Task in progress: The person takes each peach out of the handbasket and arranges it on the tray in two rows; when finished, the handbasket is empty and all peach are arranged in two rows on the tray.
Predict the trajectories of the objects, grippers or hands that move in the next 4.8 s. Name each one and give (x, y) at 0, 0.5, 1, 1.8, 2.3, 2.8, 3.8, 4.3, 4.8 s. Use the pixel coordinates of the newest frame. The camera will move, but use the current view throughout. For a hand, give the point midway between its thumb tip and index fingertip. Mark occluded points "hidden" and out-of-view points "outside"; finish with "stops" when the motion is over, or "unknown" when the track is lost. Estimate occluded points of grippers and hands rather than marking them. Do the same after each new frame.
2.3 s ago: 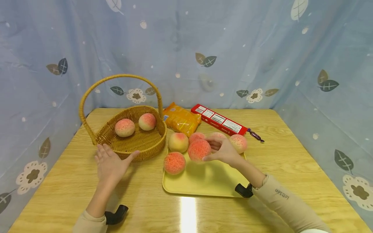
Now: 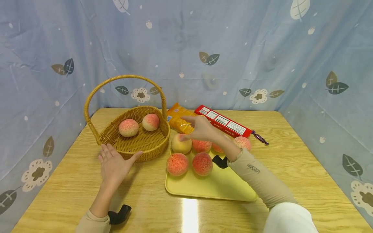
pale yellow and pink peach: (151, 122) (151, 122) (151, 122) (150, 123) (151, 124) (147, 118) (193, 135) (227, 148) (231, 159)
right hand: (181, 129) (152, 116) (145, 113) (149, 118) (149, 125) (147, 116) (197, 133) (232, 144) (234, 156)

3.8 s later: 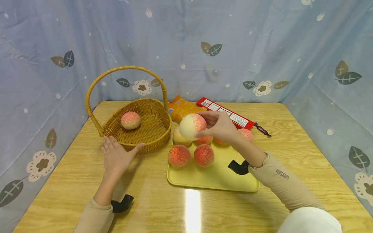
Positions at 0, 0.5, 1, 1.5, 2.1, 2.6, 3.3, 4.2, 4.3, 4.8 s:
pale yellow and pink peach: (192, 127) (227, 140) (231, 152) (225, 156) stops
right hand: (196, 125) (232, 137) (234, 149) (227, 154) (227, 150) (212, 137) (165, 112) (128, 102) (127, 104) (127, 113)

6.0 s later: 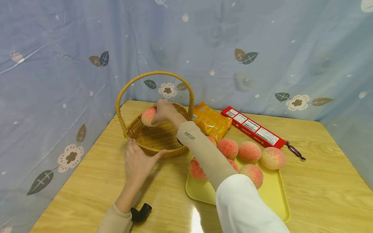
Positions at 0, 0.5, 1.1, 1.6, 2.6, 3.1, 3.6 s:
pink speckled cream peach: (150, 117) (165, 115) (210, 128) (243, 150) (283, 170) (283, 179) (278, 182)
right hand: (152, 119) (169, 114) (216, 127) (250, 149) (292, 171) (292, 180) (282, 182)

